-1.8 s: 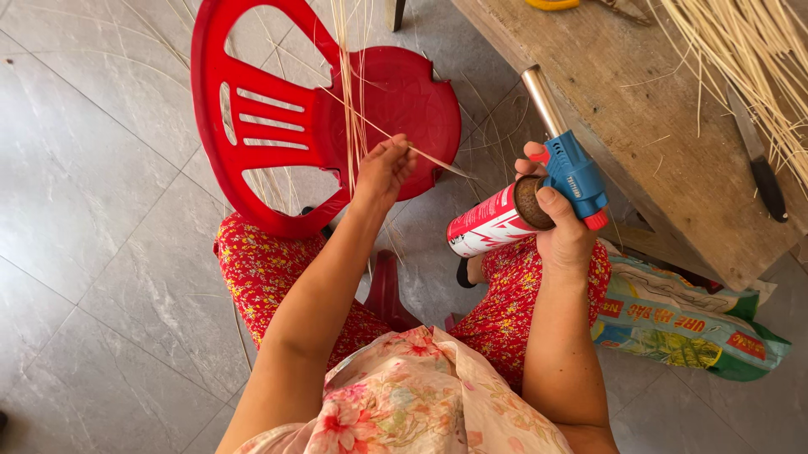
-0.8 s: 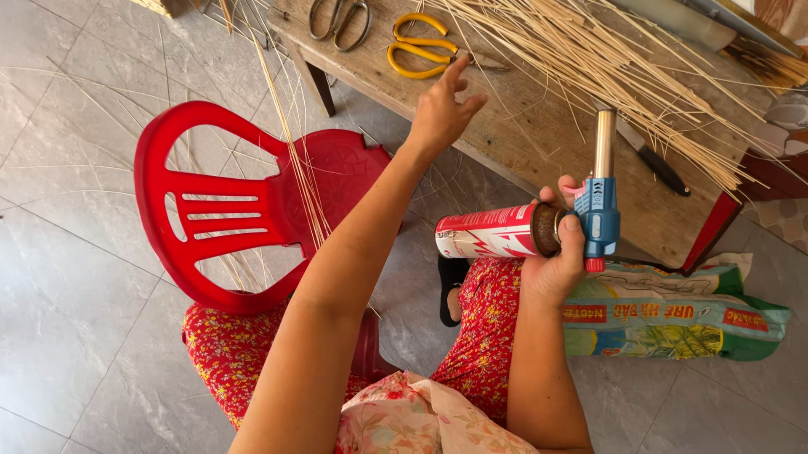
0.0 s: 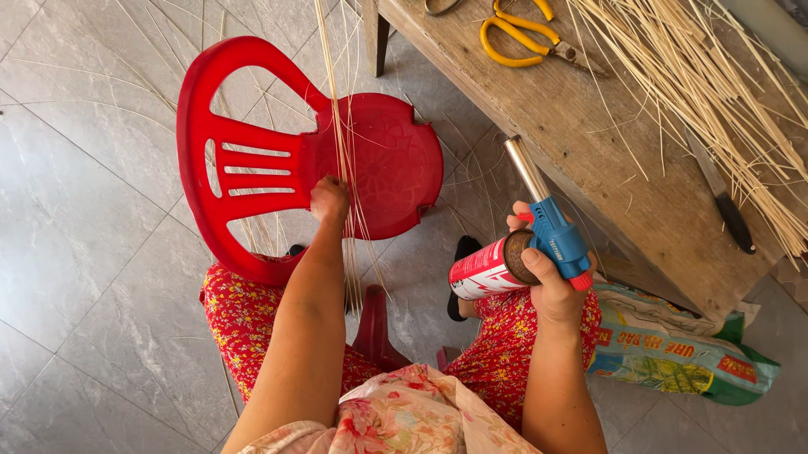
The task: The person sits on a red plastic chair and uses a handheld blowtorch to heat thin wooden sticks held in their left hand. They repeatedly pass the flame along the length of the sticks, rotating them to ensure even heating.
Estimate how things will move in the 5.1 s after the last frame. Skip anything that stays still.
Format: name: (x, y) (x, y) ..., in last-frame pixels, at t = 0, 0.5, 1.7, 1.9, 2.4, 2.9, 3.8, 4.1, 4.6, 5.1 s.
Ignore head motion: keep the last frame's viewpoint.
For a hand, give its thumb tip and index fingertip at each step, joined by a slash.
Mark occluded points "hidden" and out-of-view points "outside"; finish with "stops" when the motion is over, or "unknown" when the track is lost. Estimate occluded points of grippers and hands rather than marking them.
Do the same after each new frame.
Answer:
blue blowtorch with red and white gas canister: (526, 253) (528, 260) outside outside outside (553, 423) (688, 449) (670, 449) outside outside
thin wooden stick: hidden (337, 155) (475, 360) (530, 451) (577, 376) (580, 348) (496, 306) (494, 312) (492, 311) (493, 318)
left hand: (345, 182)/(339, 182) (339, 190)/(348, 180) (396, 414)/(415, 378) outside (432, 450)/(442, 407) (395, 422)/(407, 392) (348, 399)/(357, 373) (350, 399)/(359, 374) (350, 392)/(360, 369) (362, 393)/(372, 369)
right hand: (528, 250)/(539, 209) (533, 250)/(541, 211) outside/(597, 388) outside/(613, 415) outside/(522, 405) (546, 437)/(549, 368) outside/(725, 388) outside/(695, 392) outside/(597, 405) outside/(555, 415)

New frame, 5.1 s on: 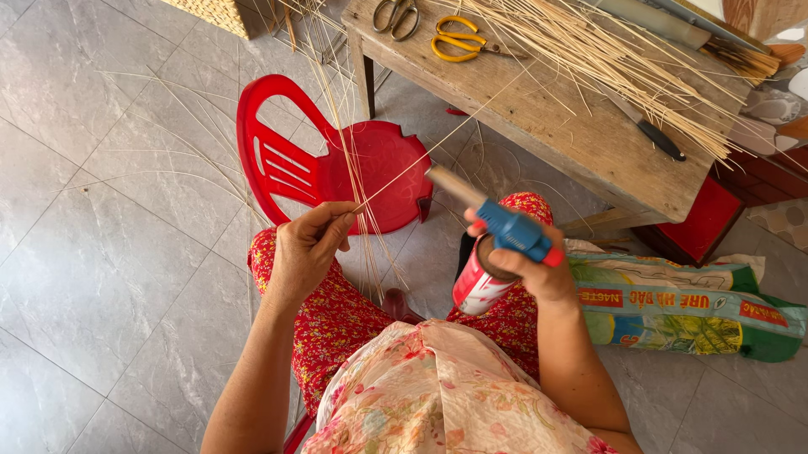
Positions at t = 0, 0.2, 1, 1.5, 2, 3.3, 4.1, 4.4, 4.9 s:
blue blowtorch with red and white gas canister: (500, 252) (547, 228) (519, 193) (499, 233) (498, 220) (506, 166) (485, 220) (477, 232) (453, 213)
thin wooden stick: (429, 151) (434, 152) (463, 173) (404, 145) (409, 148) (404, 163) (402, 144) (400, 146) (459, 147)
left hand: (351, 217)/(358, 208) (361, 216)/(367, 208) (378, 231)/(386, 226) (354, 204)/(358, 195) (356, 206)/(362, 198) (348, 214)/(355, 208) (353, 201)/(358, 195) (356, 202)/(362, 196) (402, 208)/(409, 200)
right hand: (498, 255)/(486, 215) (552, 226)/(549, 177) (516, 185)/(511, 146) (495, 231)/(485, 197) (493, 214)/(486, 177) (509, 155)/(504, 114) (480, 212)/(474, 178) (471, 227)/(463, 196) (446, 208)/(438, 177)

